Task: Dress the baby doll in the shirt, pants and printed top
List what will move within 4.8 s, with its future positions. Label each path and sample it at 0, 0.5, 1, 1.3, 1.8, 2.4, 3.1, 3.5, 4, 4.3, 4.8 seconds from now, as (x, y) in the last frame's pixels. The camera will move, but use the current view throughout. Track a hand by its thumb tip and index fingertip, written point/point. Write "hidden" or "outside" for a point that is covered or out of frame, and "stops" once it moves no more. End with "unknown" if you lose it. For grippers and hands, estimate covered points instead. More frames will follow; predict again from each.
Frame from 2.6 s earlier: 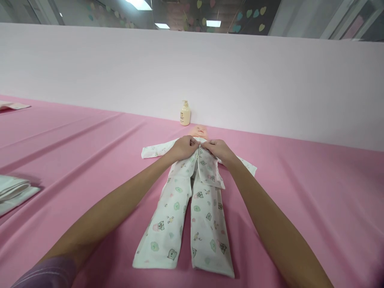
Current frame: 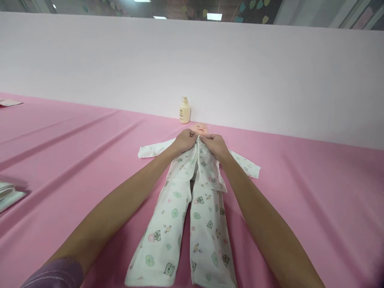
white printed baby top: (198, 154) (198, 153) (199, 156) (199, 157) (201, 158) (216, 157) (223, 164) (223, 164) (226, 172) stops
white printed baby pants: (190, 224) (190, 224) (190, 224) (190, 224) (190, 224) (190, 224) (190, 224) (190, 224) (190, 224) (187, 215) (183, 245)
left hand: (197, 136)/(197, 139) (198, 135)/(198, 137) (200, 148)/(194, 145) (202, 151)/(195, 147) (204, 154)/(195, 147) (177, 142)/(171, 143) (179, 136)/(175, 139) (179, 138)/(175, 141) (170, 131)/(171, 132) (191, 149)/(187, 143) (188, 163)/(173, 162)
right hand: (200, 137)/(200, 139) (202, 136)/(206, 142) (194, 155)/(207, 153) (198, 158)/(207, 159) unknown

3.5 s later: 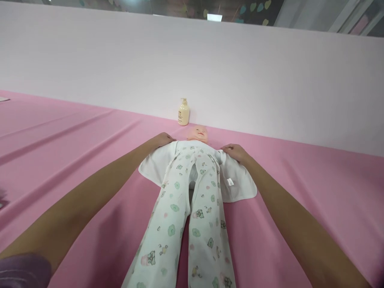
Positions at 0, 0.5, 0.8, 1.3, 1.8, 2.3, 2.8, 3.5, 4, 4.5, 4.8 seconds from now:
white printed baby top: (223, 170) (230, 195) stops
white printed baby pants: (189, 212) (189, 212) (189, 215) (188, 219) (188, 223) (188, 226) (188, 226) (189, 210) (190, 207) (188, 224) (186, 232)
left hand: (177, 142)/(173, 144) (168, 135)/(169, 136) (190, 156)/(186, 149) (187, 173)/(170, 170) (180, 208)/(164, 188) (176, 209)/(167, 195) (178, 187)/(176, 186) (187, 163)/(181, 165) (184, 165)/(179, 164) (176, 225)/(167, 200) (174, 250)/(164, 214)
right hand: (221, 149)/(221, 150) (225, 151)/(224, 150) (206, 165)/(209, 154) (202, 176)/(217, 177) (200, 228)/(214, 197) (208, 217)/(213, 201) (207, 180)/(219, 193) (212, 164)/(207, 160) (209, 167)/(208, 162) (201, 210)/(211, 208) (195, 254)/(213, 223)

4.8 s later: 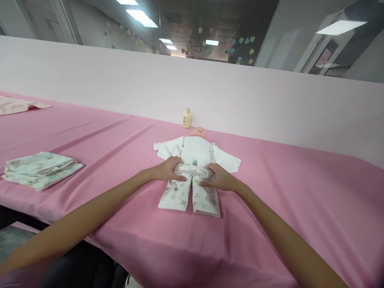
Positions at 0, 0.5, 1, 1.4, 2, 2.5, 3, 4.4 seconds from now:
white printed baby pants: (191, 187) (192, 191) (191, 196) (192, 196) (192, 202) (194, 205) (193, 219) (217, 251)
left hand: (187, 180)/(180, 169) (186, 191)/(181, 175) (187, 196)/(179, 186) (184, 214)/(184, 184) (184, 209)/(182, 199) (183, 206)/(180, 203) (177, 213)/(179, 211) (174, 276)/(195, 218)
right hand: (198, 182)/(207, 175) (198, 193)/(206, 180) (195, 197)/(210, 193) (196, 220)/(206, 197) (200, 211)/(200, 196) (202, 211)/(207, 204) (210, 224)/(210, 220) (260, 273)/(258, 237)

